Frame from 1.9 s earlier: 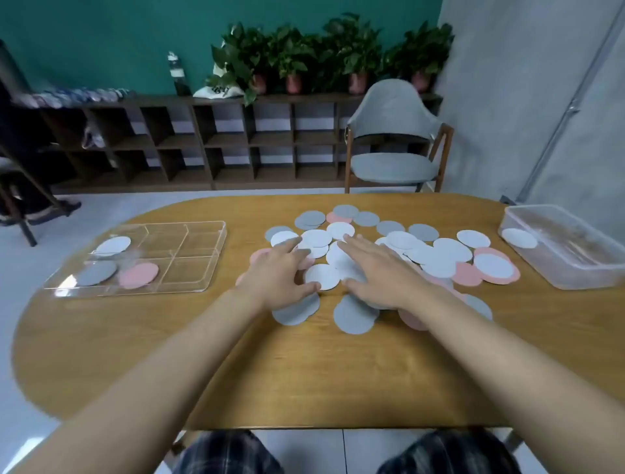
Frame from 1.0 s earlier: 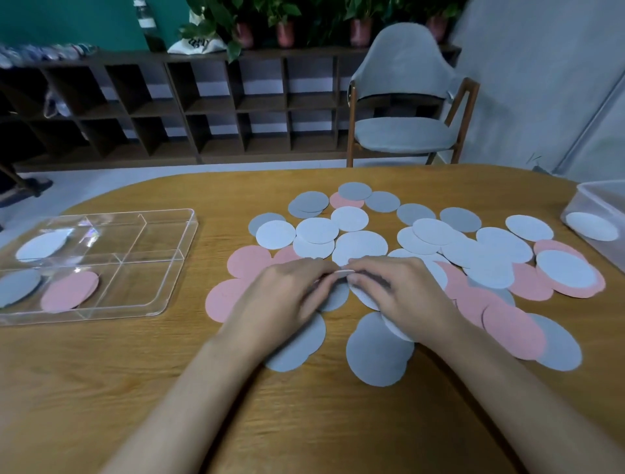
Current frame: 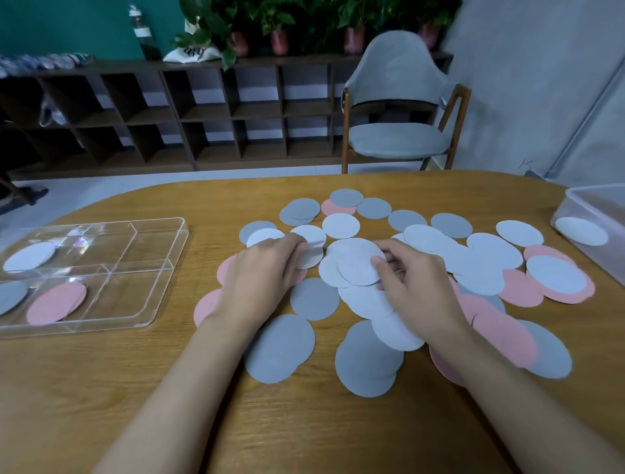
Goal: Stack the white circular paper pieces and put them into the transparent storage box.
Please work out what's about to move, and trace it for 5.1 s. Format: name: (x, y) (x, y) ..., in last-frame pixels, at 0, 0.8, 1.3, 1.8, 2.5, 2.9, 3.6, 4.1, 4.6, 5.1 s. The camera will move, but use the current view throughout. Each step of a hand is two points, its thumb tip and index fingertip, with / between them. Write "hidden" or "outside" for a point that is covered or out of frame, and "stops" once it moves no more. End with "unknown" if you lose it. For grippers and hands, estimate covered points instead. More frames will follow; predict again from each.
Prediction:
stack of white paper circles: (360, 262) (347, 271) (354, 269) (360, 262) (354, 270) (360, 267) (361, 267) (367, 260) (348, 270) (353, 269)
white paper circle: (309, 257) (310, 257) (310, 256) (318, 265) hidden hidden hidden hidden hidden hidden
white paper circle: hidden (306, 239) (306, 239) (306, 239) (306, 239) (306, 239) (314, 253) (316, 258) hidden hidden
white paper circle: (265, 238) (265, 238) (265, 238) (265, 238) (265, 238) (265, 238) (265, 238) (265, 238) (265, 238) (272, 250)
left hand: (298, 243)/(298, 254) (329, 264)/(325, 255) (311, 264)/(300, 262) (305, 256)/(309, 253) (334, 256)/(329, 253) (316, 262)/(304, 236) (296, 242)/(297, 246) (299, 254)/(305, 251) (329, 265)/(332, 252) (292, 258)/(273, 240)
right hand: (378, 255)/(369, 245) (365, 264)/(351, 246) (373, 260)/(360, 240) (377, 257)/(363, 240) (371, 262)/(356, 245) (375, 260)/(362, 245) (378, 260)/(362, 245) (386, 254)/(369, 240) (361, 266)/(349, 241) (371, 265)/(358, 248)

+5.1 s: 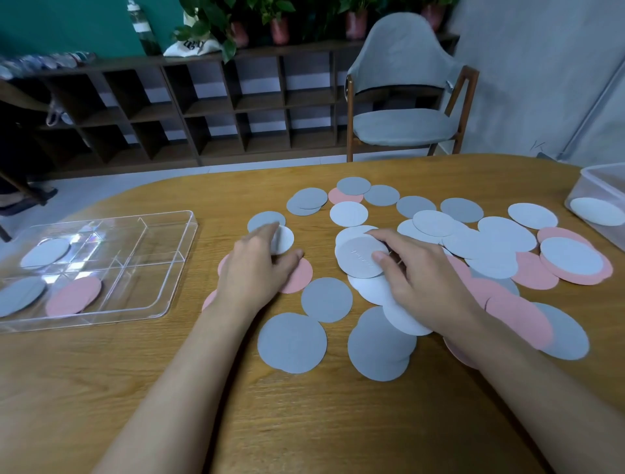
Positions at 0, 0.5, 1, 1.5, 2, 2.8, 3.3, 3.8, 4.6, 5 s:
stack of white paper circles: (362, 256) (363, 255) (372, 247) (355, 254) (399, 234) (402, 232) (383, 241) (378, 244) (398, 231) (374, 247)
white paper circle: (280, 239) (288, 248) (335, 250) hidden hidden hidden hidden hidden hidden hidden
white paper circle: (349, 213) (349, 213) (349, 213) (349, 213) (349, 213) (356, 201) (373, 240) hidden hidden hidden
left hand: (301, 247)/(281, 230) (303, 250)/(288, 240) (321, 232)/(325, 238) (339, 249)/(347, 237) (345, 225)/(339, 210) (343, 193)/(334, 210) (356, 238)/(361, 233) (362, 245)/(357, 232) (346, 247)/(345, 250) (350, 247)/(349, 225)
right hand: (380, 251)/(367, 235) (381, 250)/(367, 238) (388, 244)/(371, 229) (379, 250)/(358, 227) (417, 231)/(403, 216) (421, 232)/(408, 213) (407, 234)/(385, 215) (398, 244)/(381, 226) (417, 231)/(405, 206) (402, 239)/(378, 218)

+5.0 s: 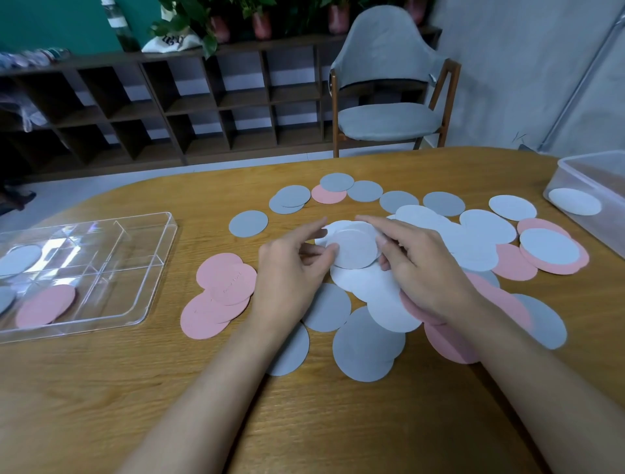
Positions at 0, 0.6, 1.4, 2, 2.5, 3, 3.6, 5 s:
stack of white paper circles: (355, 244) (376, 234) (378, 233) (367, 238) (352, 247) (374, 237) stops
white paper circle: hidden hidden (335, 244) (335, 244) (335, 244) (335, 244) (321, 242) hidden
left hand: (332, 245)/(330, 223) (340, 252)/(335, 220) (328, 248)/(317, 248) (329, 244)/(333, 235) (338, 246)/(339, 229) (330, 260)/(323, 231) (311, 242)/(314, 233) (350, 267)/(351, 245)
right hand: (383, 235)/(358, 214) (392, 231)/(381, 216) (393, 230)/(386, 206) (387, 232)/(374, 204) (367, 244)/(357, 215) (391, 230)/(379, 207) (391, 231)/(374, 208) (386, 233)/(381, 218)

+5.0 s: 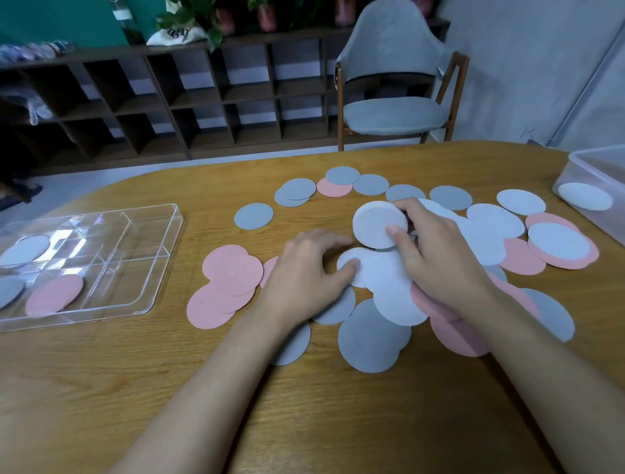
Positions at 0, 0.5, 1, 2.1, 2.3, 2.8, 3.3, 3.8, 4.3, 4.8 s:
stack of white paper circles: (380, 225) (384, 222) (384, 225) (357, 238) (362, 239) (382, 223) (363, 237) (354, 239) (331, 241) (122, 239)
white paper circle: hidden hidden (367, 271) (367, 271) (367, 271) (354, 260) (345, 241) hidden hidden hidden
left hand: (355, 259)/(357, 238) (349, 262)/(358, 241) (369, 272)/(348, 260) (344, 244)/(347, 233) (354, 247)/(350, 224) (365, 278)/(348, 240) (340, 240)/(328, 208) (326, 239)/(329, 213) (309, 242)/(317, 230) (101, 240)/(107, 228)
right hand: (392, 225)/(387, 211) (396, 223)/(395, 210) (396, 224)/(393, 208) (370, 242)/(363, 209) (377, 241)/(371, 230) (395, 226)/(393, 207) (378, 236)/(365, 206) (370, 241)/(368, 208) (352, 242)/(348, 229) (157, 233)/(153, 212)

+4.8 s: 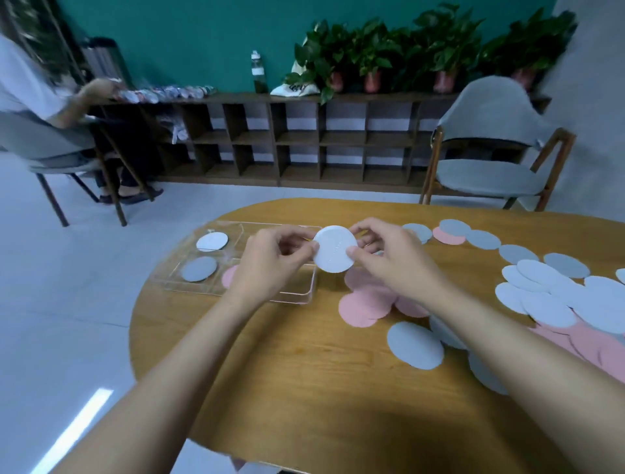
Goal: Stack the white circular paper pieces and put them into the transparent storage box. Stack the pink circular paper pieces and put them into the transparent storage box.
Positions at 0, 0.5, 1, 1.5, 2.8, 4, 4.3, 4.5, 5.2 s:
stack of white paper circles: (334, 249) (253, 226) (253, 237) (258, 241) (258, 241) hidden hidden hidden hidden
stack of white paper circles: hidden hidden hidden hidden (512, 337) (600, 288) (595, 288) (581, 288) (582, 290)
white paper circle: hidden hidden hidden hidden hidden (547, 304) (553, 297) (557, 297) hidden
left hand: (314, 247)/(317, 239) (237, 221)/(239, 222) (239, 232)/(242, 236) (259, 224)/(259, 221) (519, 341)/(510, 319) (567, 325)/(547, 295) (565, 306)/(546, 308) (549, 285)/(546, 285) (536, 302)/(549, 294)
right hand: (350, 249)/(348, 234) (264, 225)/(268, 215) (265, 231)/(267, 229) (278, 227)/(279, 217) (559, 342)/(549, 311) (612, 288)/(605, 290) (613, 285)/(602, 284) (604, 287)/(590, 290) (601, 288)/(584, 278)

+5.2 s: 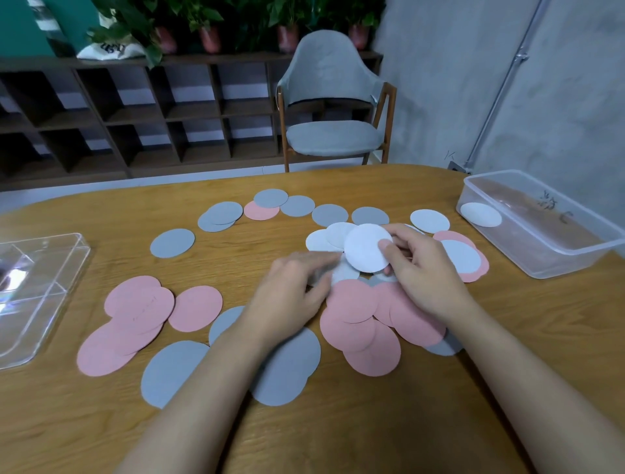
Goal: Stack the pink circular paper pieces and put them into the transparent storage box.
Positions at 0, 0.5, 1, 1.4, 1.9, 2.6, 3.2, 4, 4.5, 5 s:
stack of white paper circles: (369, 247) (370, 248) (364, 251) (346, 261) (360, 253) (358, 253) (345, 262) (399, 229) (386, 237) (361, 250)
white paper circle: (340, 271) (312, 268) (340, 257) hidden hidden hidden hidden hidden hidden hidden
white paper circle: hidden hidden hidden hidden (293, 268) (334, 257) hidden hidden hidden hidden
white paper circle: (319, 241) (319, 241) (319, 241) (319, 241) (319, 241) (319, 241) (319, 241) (351, 236) (339, 256) (351, 253)
left hand: (328, 272)/(341, 259) (326, 277)/(318, 264) (319, 248)/(323, 248) (326, 257)/(324, 256) (313, 274)/(294, 254) (323, 253)/(322, 250) (334, 257)/(336, 252) (351, 253)/(355, 228) (332, 258)/(338, 257) (335, 251)/(336, 242)
right hand: (383, 241)/(370, 234) (385, 239)/(373, 234) (379, 243)/(364, 240) (363, 253)/(348, 249) (375, 248)/(363, 233) (373, 249)/(362, 229) (360, 257)/(348, 240) (415, 226)/(408, 219) (401, 232)/(392, 226) (382, 241)/(368, 225)

